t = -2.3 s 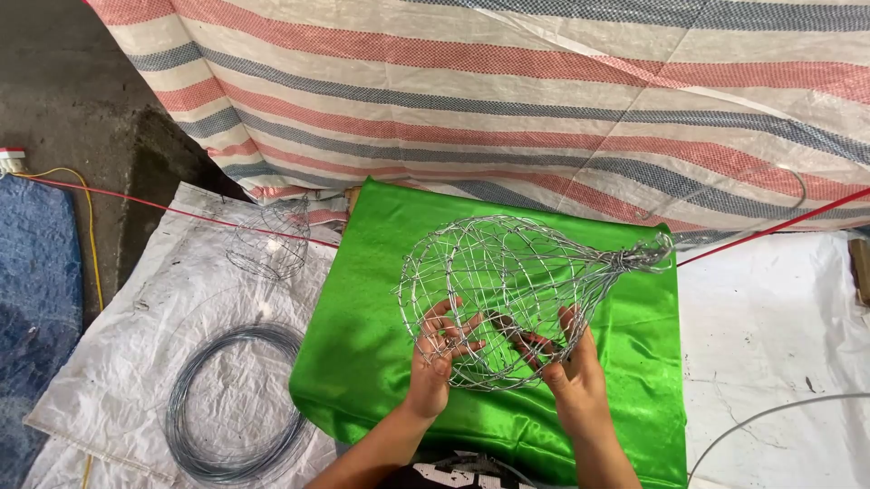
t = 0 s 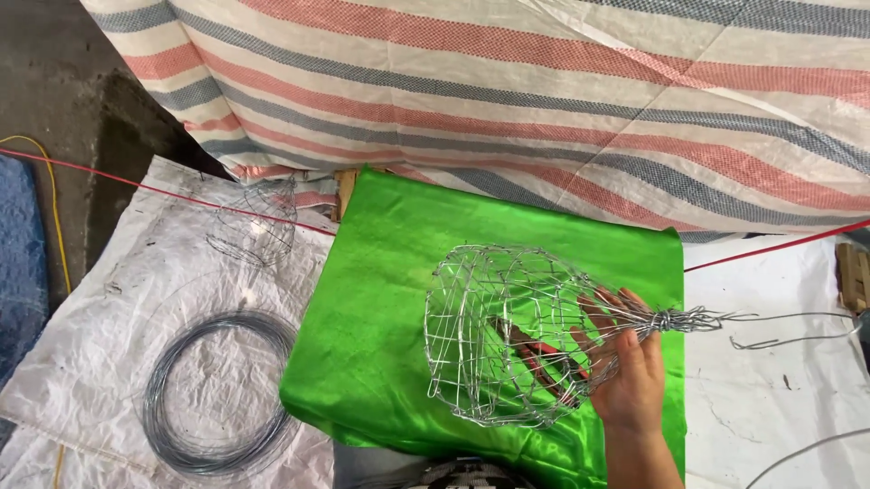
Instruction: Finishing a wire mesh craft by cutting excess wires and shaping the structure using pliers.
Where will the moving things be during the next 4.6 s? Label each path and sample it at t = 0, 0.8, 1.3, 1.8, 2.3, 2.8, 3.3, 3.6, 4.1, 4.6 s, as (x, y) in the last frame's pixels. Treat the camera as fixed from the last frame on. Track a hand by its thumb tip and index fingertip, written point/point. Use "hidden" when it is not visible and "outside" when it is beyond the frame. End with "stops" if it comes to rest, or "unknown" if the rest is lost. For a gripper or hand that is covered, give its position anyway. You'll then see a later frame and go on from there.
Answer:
wire mesh cage with hook: (527, 333) (521, 340) (529, 347) (534, 326) (530, 329) (510, 316) (505, 318) (516, 316) (511, 337) (497, 348)
right hand: (627, 333)/(628, 294) (625, 347)/(630, 303) (646, 366)/(645, 308) (635, 342)/(640, 293) (598, 371)/(644, 308) (588, 390)/(628, 325) (606, 356)/(615, 325) (631, 372)/(644, 325) (568, 429)/(606, 393) (645, 318)/(623, 304)

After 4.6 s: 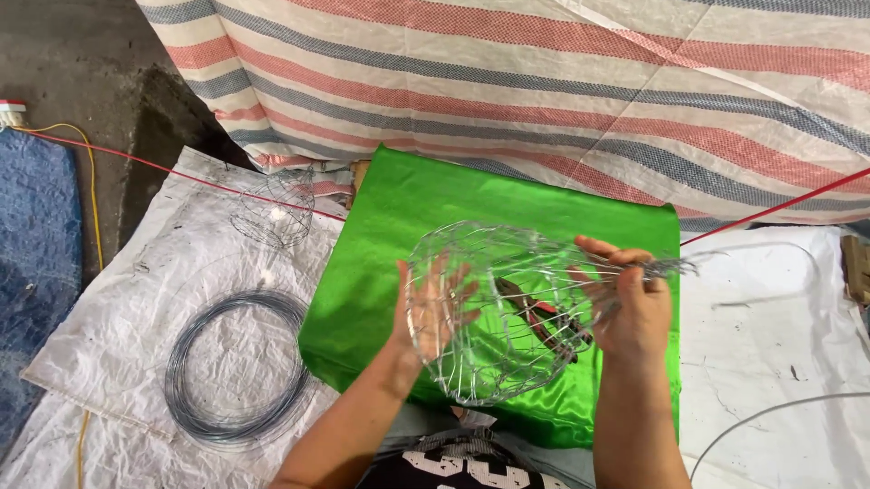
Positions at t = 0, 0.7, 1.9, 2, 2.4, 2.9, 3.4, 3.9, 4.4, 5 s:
wire mesh cage with hook: (500, 307) (520, 276) (498, 285) (494, 279) (498, 266) (491, 248) (488, 227) (498, 238) (516, 238) (516, 243)
left hand: (395, 264)/(445, 248) (418, 268)/(458, 254) (423, 276)/(481, 259) (417, 278)/(470, 257) (420, 275)/(474, 258) (420, 271)/(472, 247) (420, 272)/(447, 234) (458, 298)/(440, 236) (465, 314)/(457, 240) (505, 314)/(453, 247)
right hand: (638, 271)/(619, 262) (642, 208)/(625, 183) (587, 189)/(557, 170) (591, 172)/(565, 147) (612, 182)/(585, 177) (596, 167)/(615, 112) (506, 300)/(584, 226) (516, 331)/(583, 247) (535, 316)/(588, 255) (522, 306)/(593, 263)

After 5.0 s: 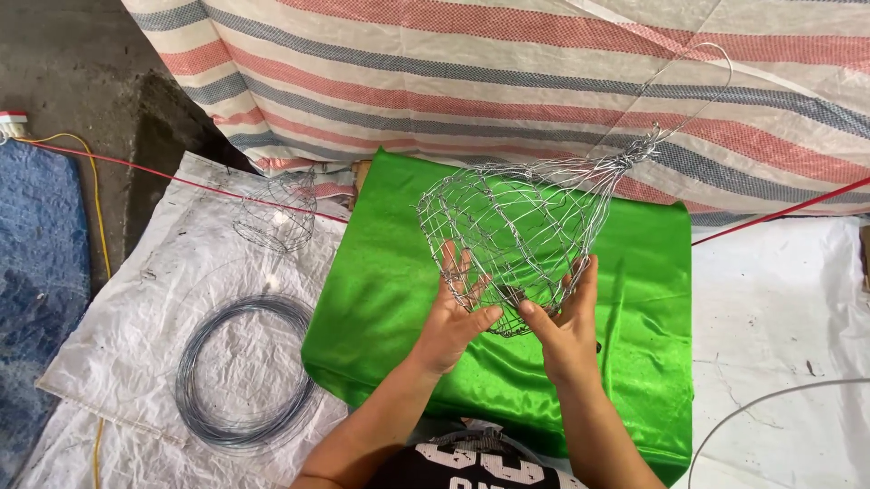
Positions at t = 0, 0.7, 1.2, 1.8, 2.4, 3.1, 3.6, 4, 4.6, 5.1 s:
wire mesh cage with hook: (517, 240) (515, 239) (516, 236) (506, 231) (504, 233) (510, 237) (511, 245) (511, 246) (507, 267) (524, 300)
left hand: (505, 313)/(453, 245) (493, 302)/(450, 244) (505, 316)/(453, 241) (490, 297)/(443, 245) (498, 309)/(449, 255) (515, 324)/(451, 257) (514, 336)/(450, 262) (511, 353)/(448, 262) (456, 330)/(457, 274) (479, 354)/(466, 298)
right hand: (523, 304)/(596, 259) (516, 306)/(599, 257) (522, 299)/(608, 251) (499, 313)/(588, 249) (506, 305)/(581, 245) (517, 307)/(584, 254) (530, 325)/(585, 266) (533, 335)/(593, 275) (589, 299)/(634, 256) (606, 272)/(605, 236)

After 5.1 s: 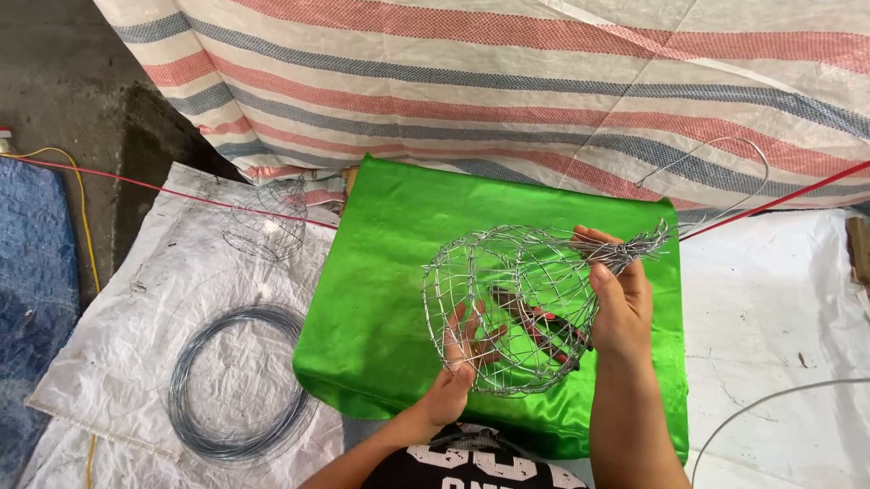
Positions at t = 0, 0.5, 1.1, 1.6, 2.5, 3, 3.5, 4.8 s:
wire mesh cage with hook: (517, 304) (520, 301) (506, 302) (534, 297) (485, 287) (496, 277) (494, 267) (465, 278)
left hand: (473, 361)/(459, 304) (467, 358)/(460, 297) (448, 351)/(460, 301) (465, 342)/(457, 305) (576, 172)/(581, 74) (579, 147)/(563, 42) (594, 163)/(585, 47) (523, 118)/(528, 38)
right hand: (596, 273)/(594, 237) (597, 269)/(602, 230) (621, 247)/(638, 216) (596, 266)/(625, 221) (596, 272)/(618, 234) (581, 281)/(581, 258) (563, 273)/(501, 268) (553, 282)/(499, 279)

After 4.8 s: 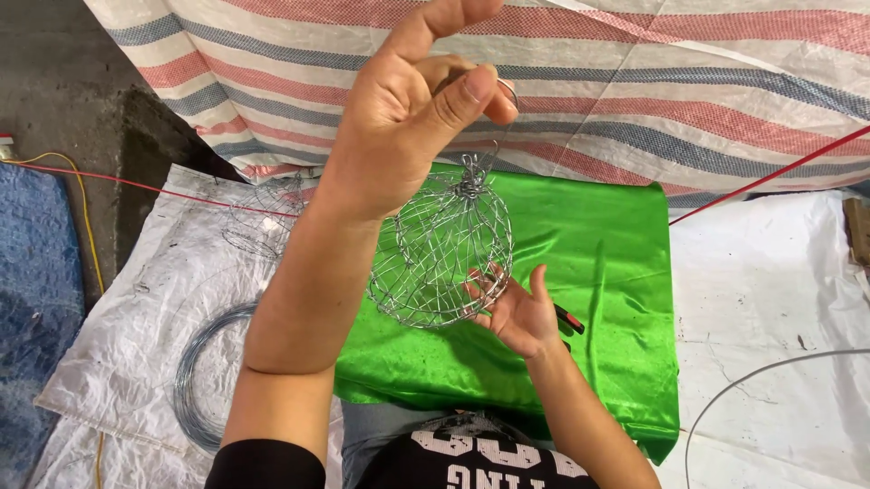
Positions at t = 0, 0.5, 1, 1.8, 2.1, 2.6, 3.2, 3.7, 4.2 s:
wire mesh cage with hook: (442, 249) (475, 242) (465, 255) (499, 232) (530, 227) (548, 222) (531, 232) (540, 234) (531, 249)
left hand: (489, 84)/(492, 5) (511, 133)/outside (547, 176)/(522, 25) (512, 153)/(493, 42) (470, 170)/(413, 85) (516, 292)/(461, 215) (520, 283)/(495, 239) (495, 270)/(491, 224) (491, 252)/(484, 239)
right hand: (546, 264)/(493, 263) (563, 269)/(499, 259) (554, 269)/(494, 263) (550, 288)/(515, 269) (548, 298)/(531, 303) (529, 299)/(517, 280) (521, 315)/(504, 291) (522, 326)/(508, 307) (533, 343)/(519, 341)

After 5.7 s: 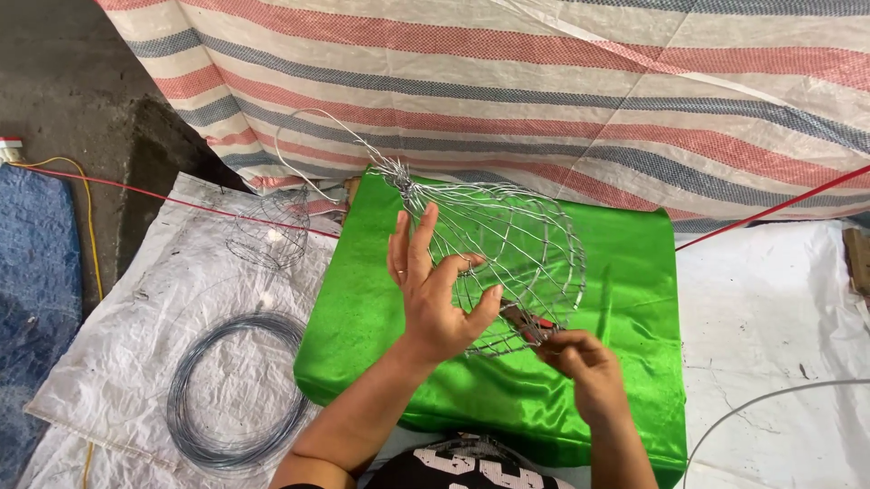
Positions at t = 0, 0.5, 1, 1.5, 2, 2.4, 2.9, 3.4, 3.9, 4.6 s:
wire mesh cage with hook: (503, 261) (512, 290) (519, 303) (515, 300) (514, 286) (492, 270) (474, 272) (478, 282) (474, 294) (486, 302)
red and black pliers: (531, 326) (531, 326) (531, 326) (531, 326) (531, 326) (534, 331) (581, 366) (538, 415) (540, 367) (544, 362)
left hand: (498, 285)/(483, 265) (516, 318)/(503, 292) (532, 337)/(509, 309) (523, 327)/(500, 312) (516, 320)/(485, 311) (488, 294)/(466, 293) (485, 302)/(464, 294) (497, 307)/(478, 297) (502, 320)/(482, 309) (512, 337)/(497, 323)
right hand: (569, 356)/(559, 347) (525, 319)/(543, 290) (531, 323)/(544, 301) (522, 326)/(537, 301) (569, 340)/(585, 314) (513, 348)/(528, 319) (560, 362)/(557, 360) (523, 442)/(506, 417) (528, 403)/(524, 383) (529, 397)/(530, 361)

